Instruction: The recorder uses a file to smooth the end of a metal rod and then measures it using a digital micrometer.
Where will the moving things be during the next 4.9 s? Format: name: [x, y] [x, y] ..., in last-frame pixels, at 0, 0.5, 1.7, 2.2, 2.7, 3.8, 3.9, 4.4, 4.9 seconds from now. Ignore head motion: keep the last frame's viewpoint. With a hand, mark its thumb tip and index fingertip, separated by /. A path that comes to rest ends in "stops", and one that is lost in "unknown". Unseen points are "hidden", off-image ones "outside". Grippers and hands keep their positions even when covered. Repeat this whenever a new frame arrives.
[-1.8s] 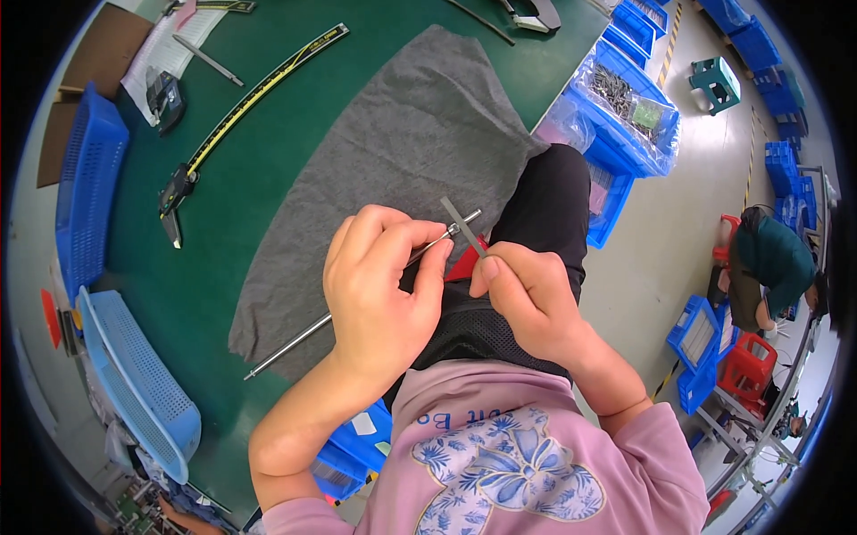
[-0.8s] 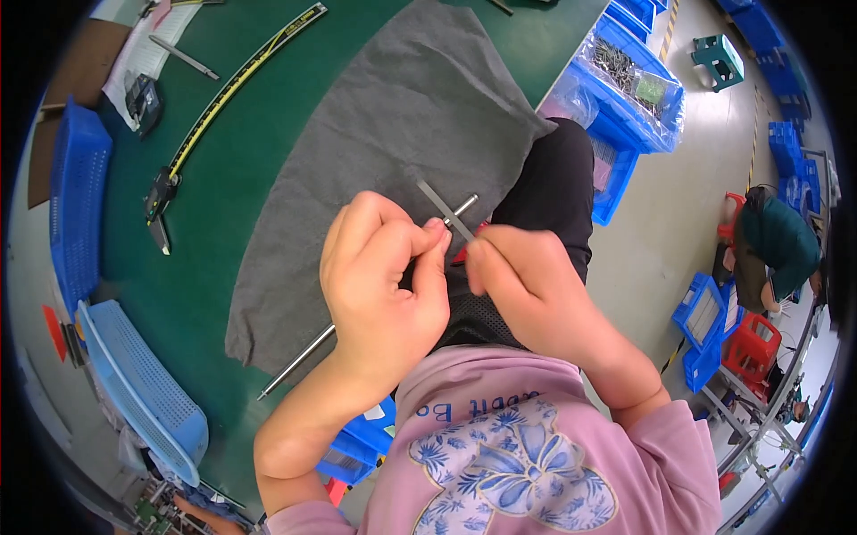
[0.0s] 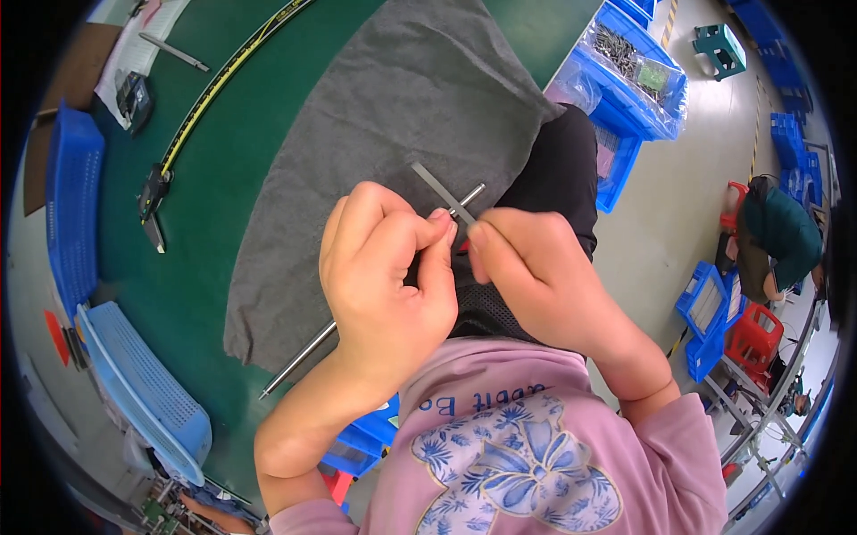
long steel rod with collar: [372, 289] [373, 291] [375, 295] [374, 294] [376, 293] [354, 270] [343, 283] [307, 291] [310, 292]
thin flat metal file: [463, 214] [511, 198] [471, 211] [469, 214] [486, 229] [503, 48] outside [395, 54] [395, 54]
left hand: [440, 228]/[431, 242] [443, 227]/[434, 244] [450, 226]/[442, 241] [448, 228]/[439, 244] [447, 226]/[439, 240] [428, 188]/[415, 182] [414, 206]/[399, 198] [400, 238]/[392, 225] [407, 243]/[401, 231]
right hand: [477, 239]/[493, 263] [527, 245]/[514, 234] [513, 272]/[488, 228] [510, 271]/[481, 223] [530, 277]/[495, 236] [493, 75]/[503, 68] [464, 39]/[475, 24] outside outside

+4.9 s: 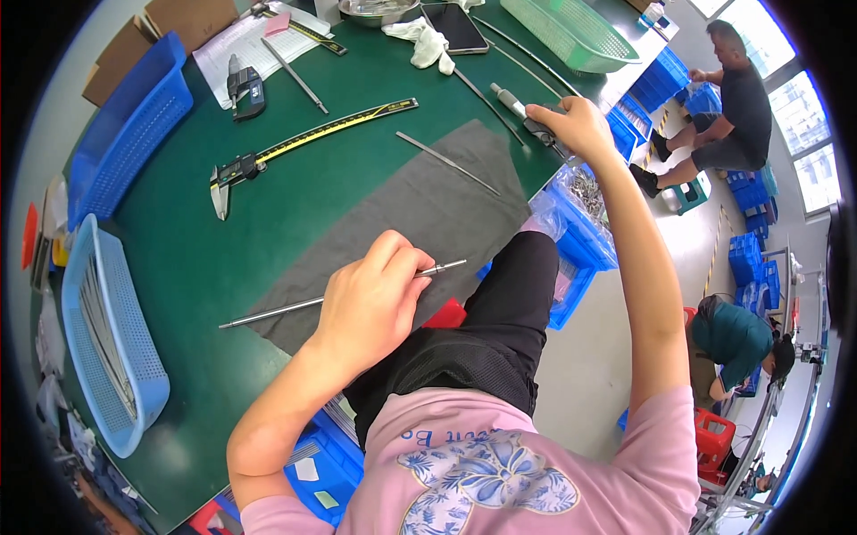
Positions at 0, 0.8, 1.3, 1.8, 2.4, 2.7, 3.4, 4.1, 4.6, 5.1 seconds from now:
long steel rod with collar: [343, 296] [365, 319] [367, 325] [366, 324] [368, 325] [368, 329] [371, 331] [373, 335] stops
grey digital micrometer: [538, 124] [534, 277] [521, 290] [518, 294] [520, 293] [531, 301] [523, 302] [519, 303] [531, 302] [521, 302]
left hand: [422, 281]/[423, 269] [441, 347]/[454, 334] [443, 356]/[454, 347] [444, 359]/[453, 349] [428, 354]/[447, 349] [432, 360]/[449, 354] [439, 362]/[446, 357] stops
right hand: [531, 116]/[561, 127] [567, 213]/[495, 256] [544, 210]/[484, 273] [553, 211]/[472, 280] [537, 215]/[460, 286] [538, 229]/[466, 304] [537, 230]/[465, 297] [536, 223]/[459, 293] [534, 233]/[463, 300] [530, 231]/[456, 295]

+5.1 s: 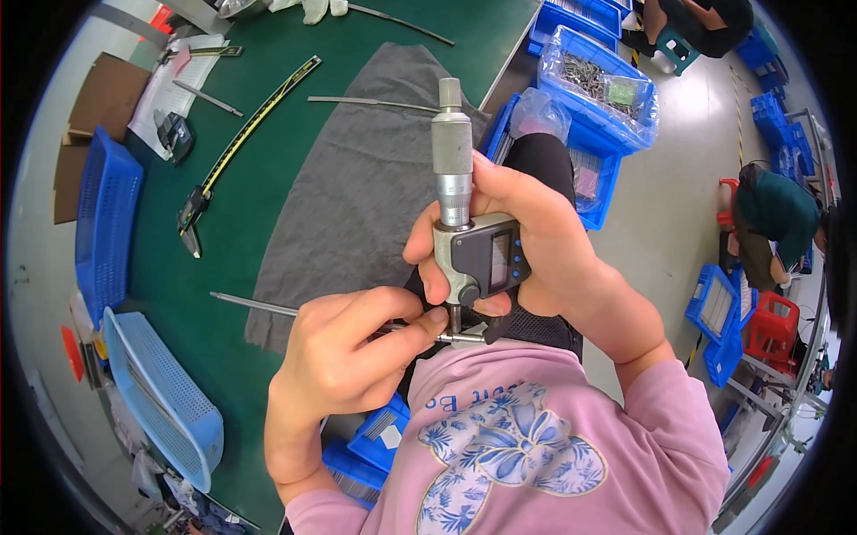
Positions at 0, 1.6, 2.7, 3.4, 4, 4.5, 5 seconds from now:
long steel rod with collar: [345, 322] [352, 321] [218, 267] [104, 208] hidden hidden hidden
grey digital micrometer: [470, 247] [471, 254] [556, 145] [618, 206] [578, 126] [571, 134] [545, 178]
long steel rod with collar: [206, 98] [206, 98] [206, 98] [206, 98] [206, 98] [201, 89] [322, 243]
left hand: [425, 327]/[424, 328] [430, 334]/[427, 334] [284, 230]/[289, 186] [105, 185]/[107, 180] [155, 138]/[153, 140] [217, 100]/[220, 87] [408, 256]/[426, 242]
right hand: [475, 142]/[410, 252] [473, 149]/[409, 259] [589, 83]/[517, 116] [642, 166]/[596, 170] [580, 88]/[549, 83] [577, 100]/[542, 102] [594, 83]/[500, 148]

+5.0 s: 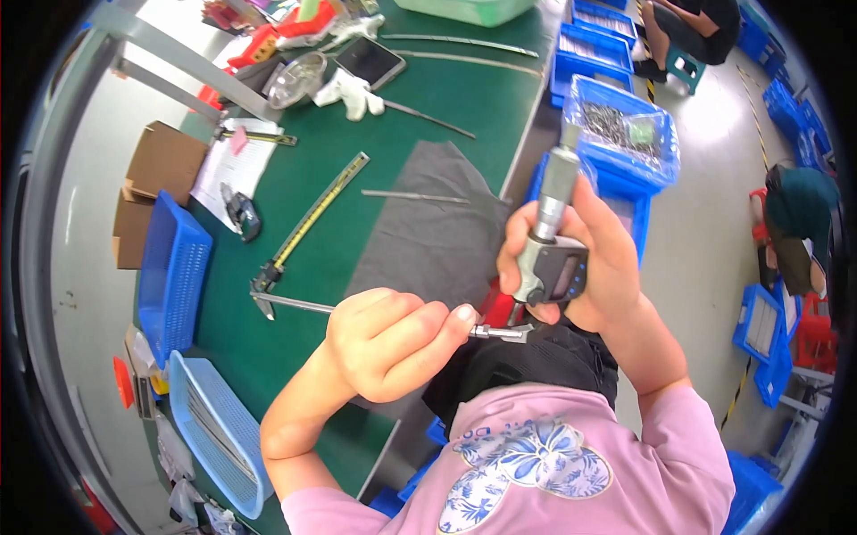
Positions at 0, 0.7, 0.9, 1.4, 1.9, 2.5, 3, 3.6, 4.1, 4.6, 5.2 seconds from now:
grey digital micrometer: [549, 259] [543, 308] [538, 305] [532, 311] [525, 310] [526, 312] [531, 313] [529, 311] [533, 313] [535, 313] [524, 302]
long steel rod with collar: [386, 318] [415, 361] [414, 361] [414, 362] [413, 361] [415, 367] [416, 370] [419, 368] [420, 371] [424, 369] [415, 372]
left hand: [451, 326]/[461, 317] [477, 370]/[493, 360] [475, 369]/[491, 359] [475, 374]/[494, 361] [460, 375]/[488, 361] [462, 380]/[488, 363] [461, 385]/[490, 367] [462, 380]/[488, 365] [467, 384]/[491, 371] [467, 385]/[494, 369] [462, 381]/[483, 367]
right hand: [584, 170]/[512, 241] [554, 218]/[502, 296] [548, 221]/[497, 293] [537, 227]/[490, 302] [523, 229]/[474, 307] [527, 230]/[477, 310] [530, 232]/[479, 308] [522, 232]/[475, 316] [531, 236]/[480, 311] [527, 241]/[482, 318] [522, 223]/[472, 303]

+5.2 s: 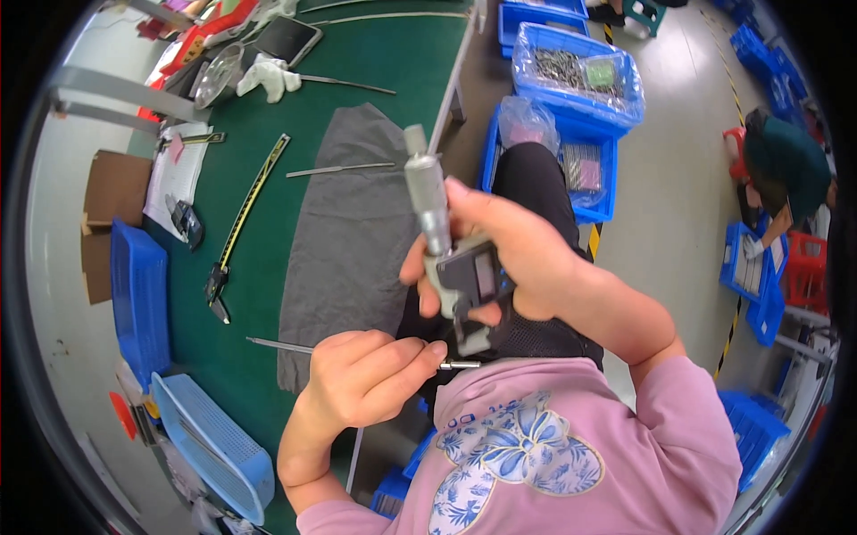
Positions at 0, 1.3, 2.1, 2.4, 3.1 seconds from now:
thin flat metal file: [340, 167] [330, 169] [412, 131] [447, 117] [428, 216]
grey digital micrometer: [458, 267] [378, 48] stops
long steel rod with collar: [362, 357] [346, 317] [355, 322] stops
left hand: [416, 361]/[433, 345] [406, 270]/[400, 254] [411, 266]/[403, 255] [407, 270]/[400, 257] [404, 267]/[396, 256]
right hand: [448, 174]/[407, 275] [370, 154]/[380, 149] [450, 178]/[452, 171] [502, 130]/[499, 118] [482, 236]/[472, 226]

